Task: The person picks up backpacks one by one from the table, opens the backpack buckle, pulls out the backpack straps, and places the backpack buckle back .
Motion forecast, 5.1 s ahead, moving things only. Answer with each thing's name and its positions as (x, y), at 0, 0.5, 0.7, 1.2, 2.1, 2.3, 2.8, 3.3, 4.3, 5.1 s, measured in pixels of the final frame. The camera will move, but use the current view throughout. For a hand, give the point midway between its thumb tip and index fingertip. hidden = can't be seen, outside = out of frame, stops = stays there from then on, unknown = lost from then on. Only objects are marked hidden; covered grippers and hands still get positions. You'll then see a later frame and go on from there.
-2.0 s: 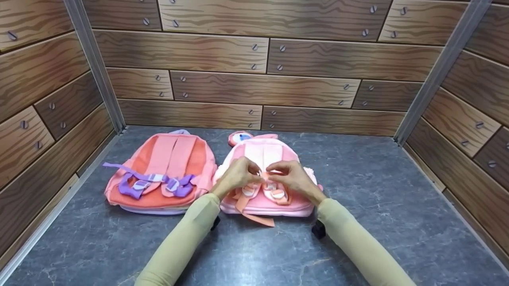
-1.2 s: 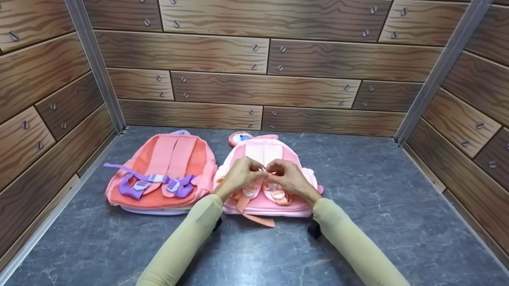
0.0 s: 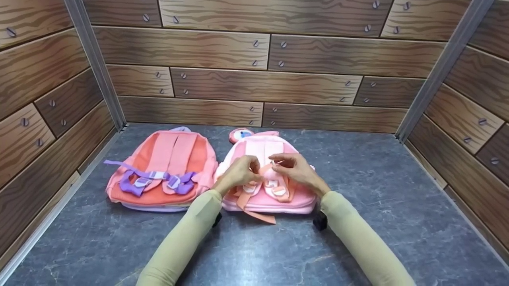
left hand: (268, 179) (270, 179) (270, 178) (273, 174) (270, 175) (270, 176) (273, 174) (273, 175) (271, 167) (252, 171)
right hand: (278, 167) (282, 165) (284, 166) (286, 168) (288, 169) (288, 170) (292, 169) (295, 172) (298, 162) (305, 174)

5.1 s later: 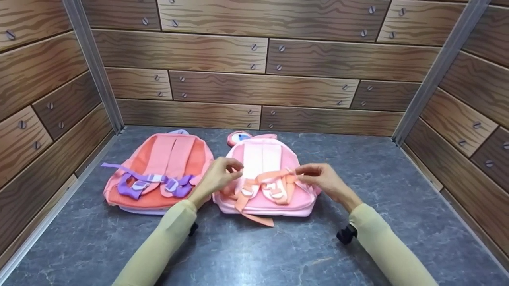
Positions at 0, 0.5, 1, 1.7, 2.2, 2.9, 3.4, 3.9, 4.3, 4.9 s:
light pink backpack with orange straps: (265, 176) (264, 176) (265, 176) (272, 177) (278, 177) (292, 179) (308, 180) (325, 180) (332, 180) (347, 180)
left hand: (251, 174) (238, 179) (238, 187) (245, 189) (251, 190) (264, 191) (281, 193) (296, 195) (303, 194) (319, 193)
right hand: (303, 177) (311, 186) (313, 192) (320, 195) (326, 196) (341, 197) (357, 197) (373, 198) (381, 197) (396, 198)

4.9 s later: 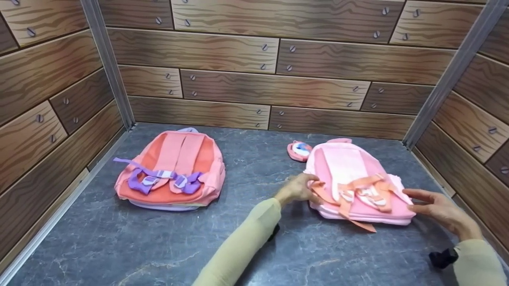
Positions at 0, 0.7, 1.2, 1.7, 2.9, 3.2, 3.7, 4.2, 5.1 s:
light pink backpack with orange straps: (356, 183) (368, 182) stops
left hand: (327, 194) (338, 194) (339, 194) (330, 182) (281, 176) (267, 176) (247, 172) (226, 170) (173, 168)
right hand: (406, 202) (420, 202) (425, 200) unknown

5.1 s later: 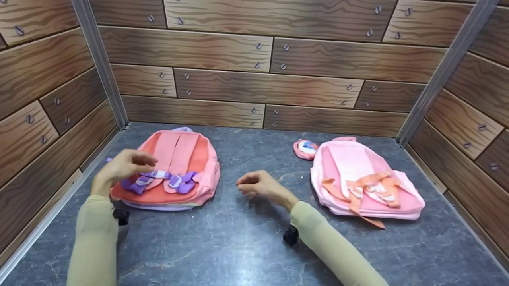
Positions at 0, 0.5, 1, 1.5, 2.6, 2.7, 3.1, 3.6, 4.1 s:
coral backpack with purple straps: (167, 168) (167, 168) (167, 169) (175, 170) (210, 172) (211, 171) (216, 173) (227, 173) (242, 175)
left hand: (167, 167) (148, 171) (143, 172) (153, 175) (188, 181) (190, 180) (194, 180) (205, 182) (219, 182)
right hand: (246, 189) (226, 191) (219, 188) (224, 187) (260, 189) (262, 189) (266, 189) (277, 188) (291, 189)

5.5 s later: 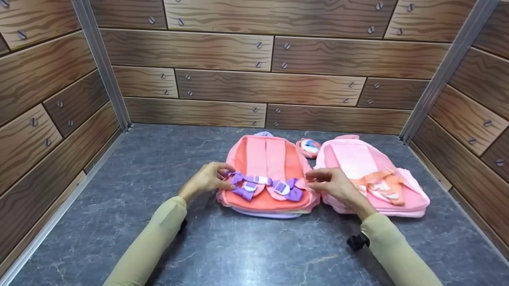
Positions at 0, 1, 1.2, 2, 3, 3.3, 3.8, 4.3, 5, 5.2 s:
left hand: (244, 183) (258, 174) (264, 177) (267, 183) (271, 185) (270, 186) (267, 184) stops
right hand: (313, 183) (285, 180) (279, 180) (271, 185) (272, 184) (273, 185) (276, 183) (279, 180) (279, 184) (279, 185)

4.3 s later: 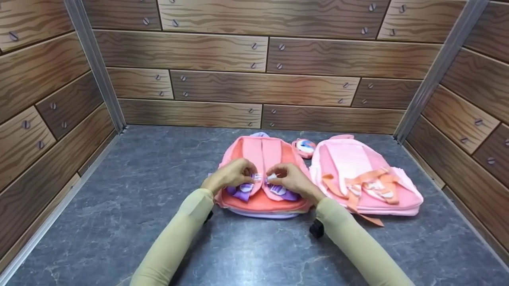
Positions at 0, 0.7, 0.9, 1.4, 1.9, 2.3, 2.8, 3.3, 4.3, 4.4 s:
right hand: (275, 180) (275, 184) (275, 185) (273, 176) (265, 179) stops

